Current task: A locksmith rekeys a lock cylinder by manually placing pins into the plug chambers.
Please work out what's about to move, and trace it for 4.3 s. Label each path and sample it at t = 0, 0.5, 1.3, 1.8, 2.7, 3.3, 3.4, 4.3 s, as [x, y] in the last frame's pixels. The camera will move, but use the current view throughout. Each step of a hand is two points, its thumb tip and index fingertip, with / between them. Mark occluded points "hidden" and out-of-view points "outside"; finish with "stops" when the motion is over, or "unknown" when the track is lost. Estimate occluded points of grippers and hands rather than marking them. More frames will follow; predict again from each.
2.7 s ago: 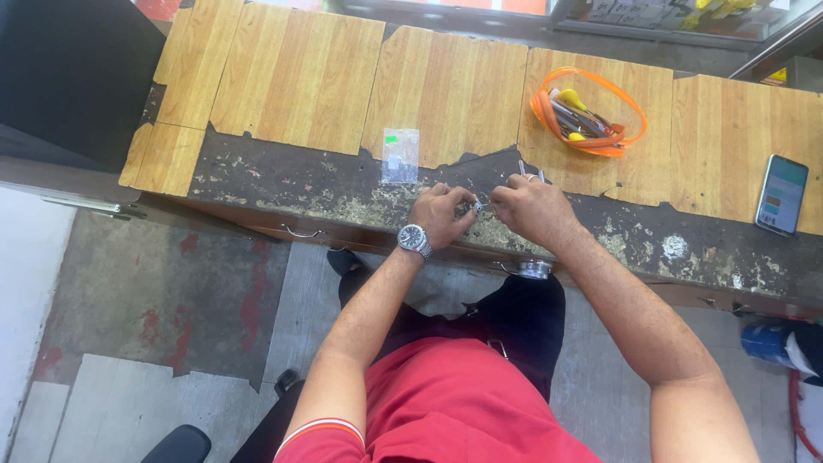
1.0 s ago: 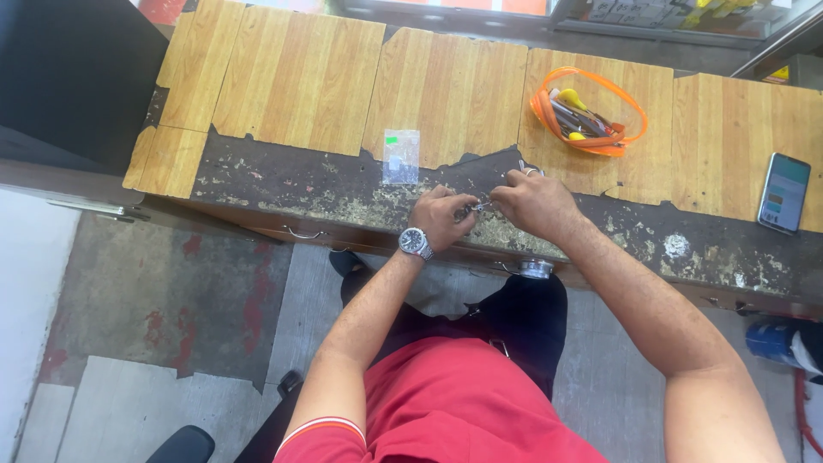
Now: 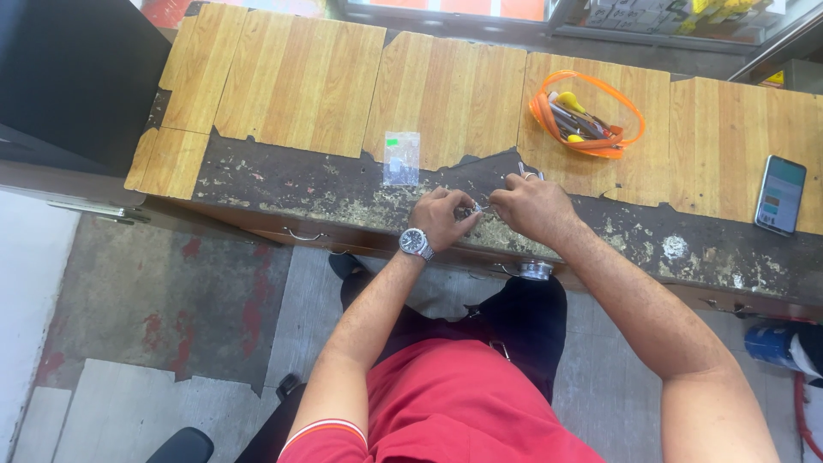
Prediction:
left hand: [476, 214]/[470, 206] [473, 217]/[475, 203] [474, 218]/[475, 206] [474, 219]/[474, 210] [474, 219]/[471, 212] [478, 222]/[474, 210] [477, 222]/[475, 209] [481, 206]/[480, 193]

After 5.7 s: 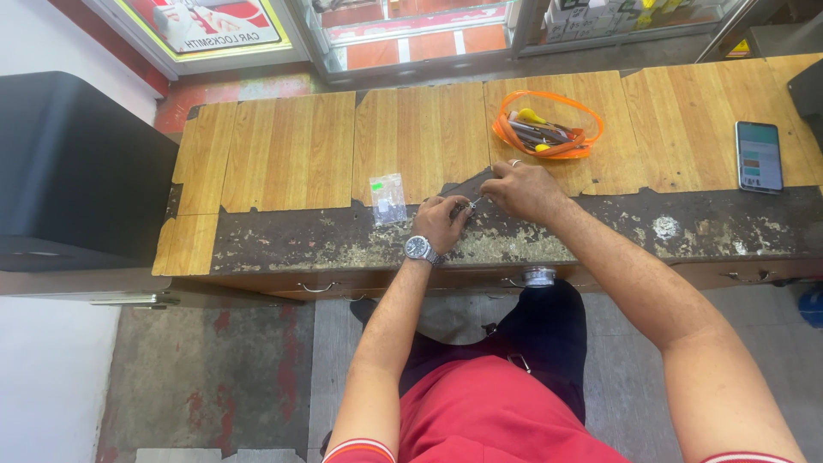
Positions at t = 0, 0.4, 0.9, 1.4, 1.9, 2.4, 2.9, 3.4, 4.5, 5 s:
thin metal pick tool: [477, 199] [483, 196] [487, 207] [492, 216] stops
small brass rod-shaped plug: hidden hidden [461, 196] [457, 188] [482, 176] stops
left hand: [466, 211]/[465, 203] [465, 208]/[463, 202] [465, 202]/[461, 200] [460, 195]/[461, 197] [473, 186]/[474, 183] [454, 203]/[460, 192] [460, 213]/[464, 207] [461, 212]/[461, 208] [447, 187]/[452, 177] [457, 218]/[469, 195]
right hand: [489, 191]/[489, 193] [500, 193]/[497, 189] [502, 211]/[499, 206] [507, 221]/[505, 217] stops

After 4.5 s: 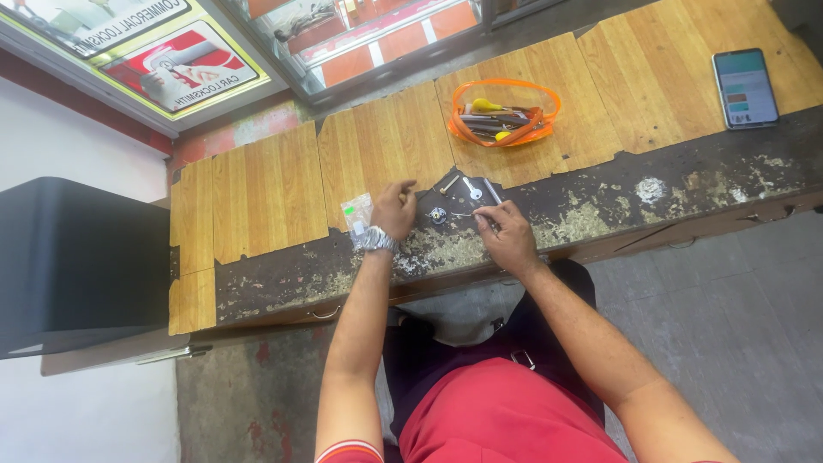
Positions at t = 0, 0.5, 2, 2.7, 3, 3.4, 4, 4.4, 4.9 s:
silver lock cylinder: [437, 215] [437, 213] hidden hidden hidden [420, 208] [419, 215] stops
left hand: [417, 197]/[420, 186] [434, 225]/[440, 200] [416, 214]/[420, 202] [402, 212]/[405, 207] [414, 208]/[413, 200] [423, 214]/[420, 207] [428, 222]/[413, 209] [429, 224]/[420, 212] [430, 224]/[422, 211]

